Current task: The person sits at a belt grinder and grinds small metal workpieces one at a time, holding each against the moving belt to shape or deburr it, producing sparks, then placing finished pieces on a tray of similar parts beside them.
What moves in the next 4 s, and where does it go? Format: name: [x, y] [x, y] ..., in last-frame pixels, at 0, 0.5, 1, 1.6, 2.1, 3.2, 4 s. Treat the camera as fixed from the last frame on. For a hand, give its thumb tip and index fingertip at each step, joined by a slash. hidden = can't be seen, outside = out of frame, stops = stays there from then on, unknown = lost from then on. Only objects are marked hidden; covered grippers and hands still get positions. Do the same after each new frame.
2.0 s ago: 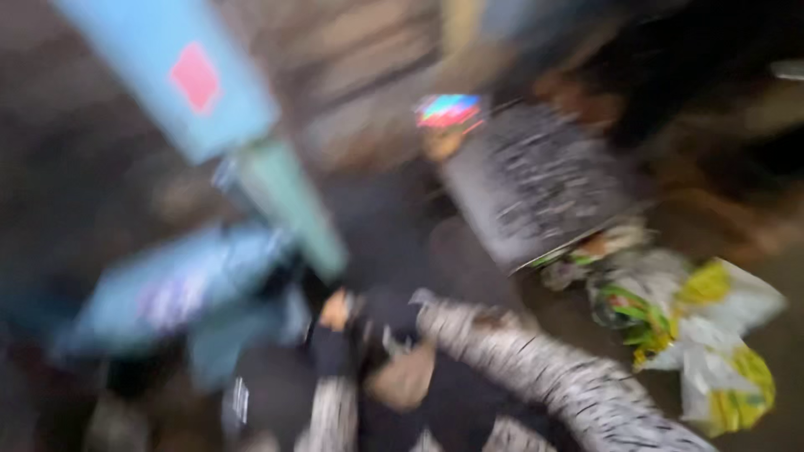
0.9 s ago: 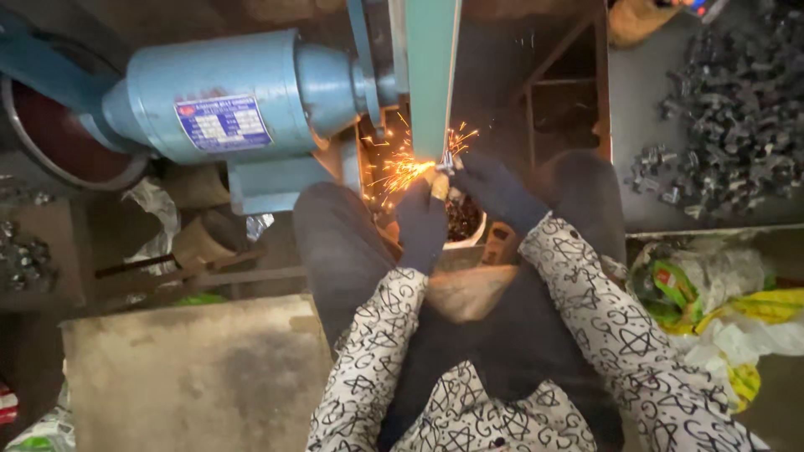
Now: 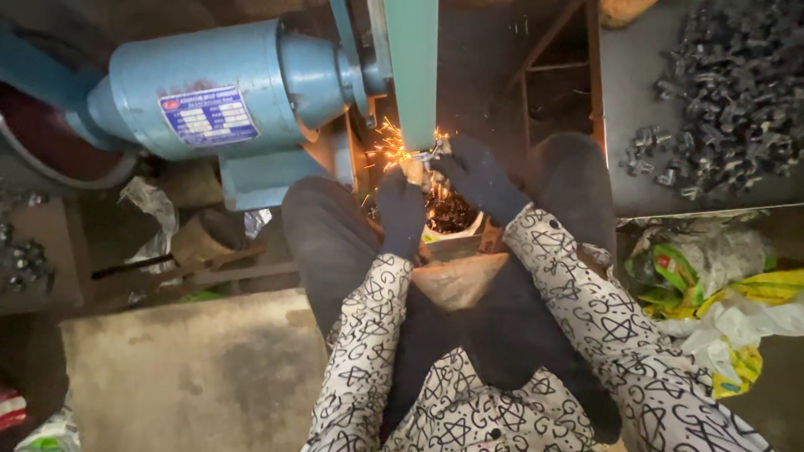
small metal workpiece: [428, 154] [442, 167] [433, 166] [434, 153] hidden hidden hidden
left hand: [418, 165]/[424, 169] [437, 178]/[434, 161] [419, 176]/[410, 164] [420, 172]/[416, 164] [468, 215]/[459, 208] [416, 175]/[423, 165] [432, 171]/[437, 169]
right hand: [437, 160]/[444, 159] [457, 166]/[452, 150] [440, 171]/[430, 177] [446, 161]/[441, 152] [648, 79]/[648, 73] [428, 171]/[426, 177] [443, 161]/[434, 160]

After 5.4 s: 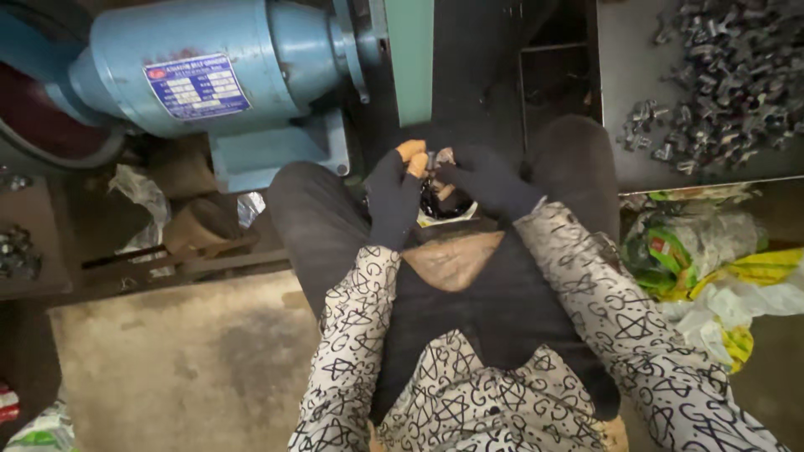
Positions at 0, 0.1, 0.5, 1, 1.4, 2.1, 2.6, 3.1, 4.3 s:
small metal workpiece: [432, 161] [428, 156] [432, 141] hidden hidden hidden hidden hidden hidden
small metal workpiece: hidden hidden hidden hidden hidden hidden hidden [425, 166] [436, 132]
left hand: [419, 158]/[416, 146] [415, 157]/[408, 144] [416, 158]/[414, 159] [447, 221]/[444, 209] [459, 205]/[448, 193] [454, 202]/[444, 191] [417, 157]/[434, 156] [408, 158]/[399, 148] [429, 152]/[430, 144]
right hand: [439, 170]/[432, 175] [438, 160]/[432, 168] [441, 145]/[436, 140] [628, 101]/[656, 78] [618, 121]/[630, 109] [638, 125]/[647, 110] [450, 139]/[442, 129] [426, 189]/[423, 181] [442, 141]/[433, 139]

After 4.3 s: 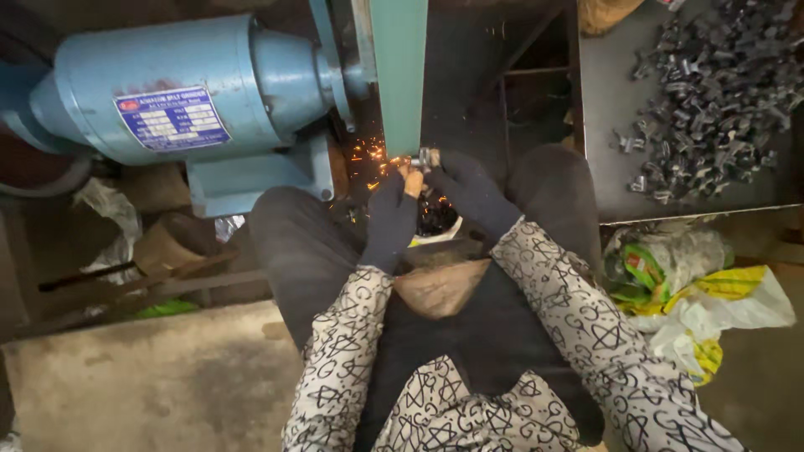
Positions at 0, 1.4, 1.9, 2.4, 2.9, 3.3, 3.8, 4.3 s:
small metal workpiece: [422, 159] [421, 184] [421, 164] hidden hidden hidden hidden hidden
small metal workpiece: hidden hidden hidden hidden hidden [405, 167] [413, 170] [424, 160]
left hand: [416, 180]/[416, 171] [405, 185]/[405, 171] [402, 183]/[406, 174] [439, 232]/[428, 224] [403, 182]/[404, 174] [398, 180]/[403, 169] [404, 180]/[409, 169] [415, 184]/[419, 176]
right hand: [428, 169]/[419, 166] [423, 195]/[416, 193] [428, 169]/[417, 167] [615, 131]/[616, 132] [414, 198]/[411, 192] [409, 186]/[401, 185] [420, 189]/[416, 184] [432, 175]/[423, 164]

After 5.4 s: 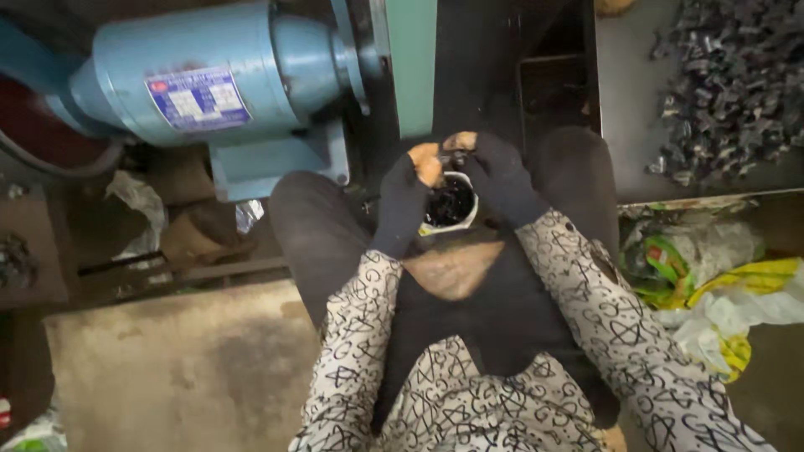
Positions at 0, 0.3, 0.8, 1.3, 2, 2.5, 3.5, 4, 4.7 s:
small metal workpiece: [452, 158] [435, 163] [432, 147] hidden hidden hidden hidden hidden hidden
small metal workpiece: hidden hidden hidden hidden hidden [442, 182] [422, 148] stops
left hand: [433, 163]/[435, 151] [419, 168]/[414, 151] [417, 158]/[416, 158] [441, 199]/[428, 179] [444, 209]/[434, 199] [429, 163]/[451, 167] [414, 161]/[414, 159] [417, 163]/[417, 156] [426, 160]/[428, 149]
right hand: [464, 160]/[453, 147] [440, 176]/[430, 172] [439, 160]/[432, 157] [597, 87]/[609, 72] [645, 53]/[669, 43] [480, 158]/[468, 142] [427, 164]/[428, 166] [428, 169]/[429, 168] [439, 170]/[434, 168]

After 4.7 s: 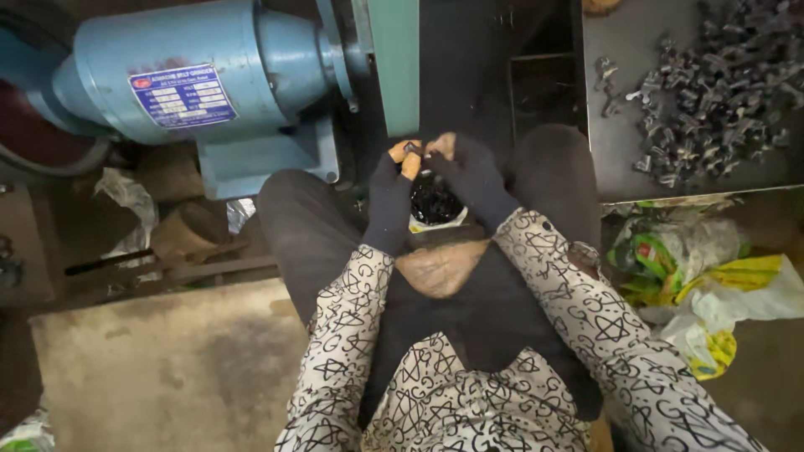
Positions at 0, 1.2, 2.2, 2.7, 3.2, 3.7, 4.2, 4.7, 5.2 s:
small metal workpiece: [605, 68] [605, 68] [605, 68] [536, 95] [470, 121] [407, 146] [415, 147] [427, 144] [414, 142]
left hand: [415, 158]/[417, 147] [403, 165]/[397, 152] [413, 161]/[411, 160] [485, 236]/[494, 220] [402, 160]/[405, 142] [400, 162]/[408, 151] [409, 163]/[412, 150] [416, 162]/[417, 150] [402, 151]/[412, 147]
right hand: [428, 168]/[423, 166] [422, 169]/[419, 175] [428, 144]/[425, 145] [599, 68]/[618, 55] [440, 166]/[440, 159] [411, 162]/[405, 158] [421, 163]/[419, 158] [431, 156]/[421, 151] [422, 148]/[426, 147]

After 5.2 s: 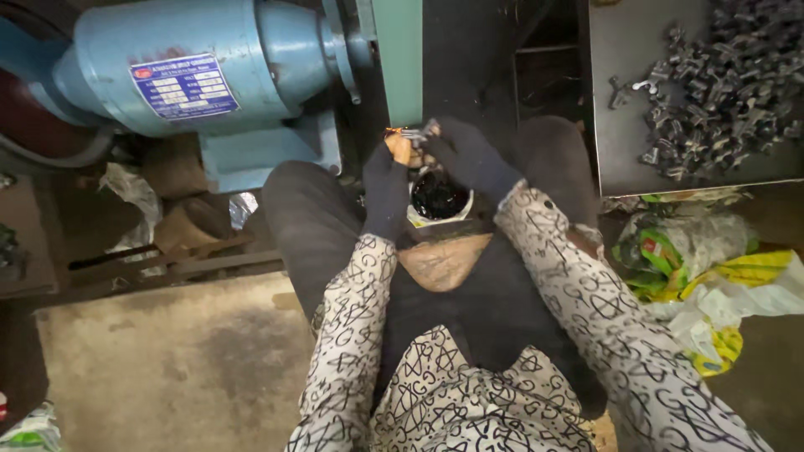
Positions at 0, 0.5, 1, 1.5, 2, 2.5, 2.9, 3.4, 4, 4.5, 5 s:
small metal workpiece: [417, 134] [435, 137] [423, 145] [431, 127] hidden hidden hidden hidden hidden hidden hidden
small metal workpiece: [618, 92] [618, 92] [618, 92] [618, 92] [516, 129] [412, 167] [411, 135] [417, 142] [423, 148] [416, 136] [440, 149]
left hand: [406, 143]/[416, 139] [423, 147]/[428, 140] [406, 154]/[395, 143] [410, 146]/[412, 138] [456, 196]/[445, 192] [397, 156]/[406, 146] [404, 155]/[410, 141] [409, 156]/[412, 159] [422, 153]/[421, 139] [405, 146]/[406, 137] [420, 148]/[430, 146]
right hand: [426, 141]/[429, 140] [447, 144]/[447, 138] [431, 151]/[422, 152] [437, 138]/[433, 135] [609, 85]/[627, 80] [428, 175]/[423, 180] [418, 153]/[414, 154] [422, 156]/[417, 149] [436, 154]/[436, 149] [425, 136]/[430, 135] [448, 155]/[442, 143]

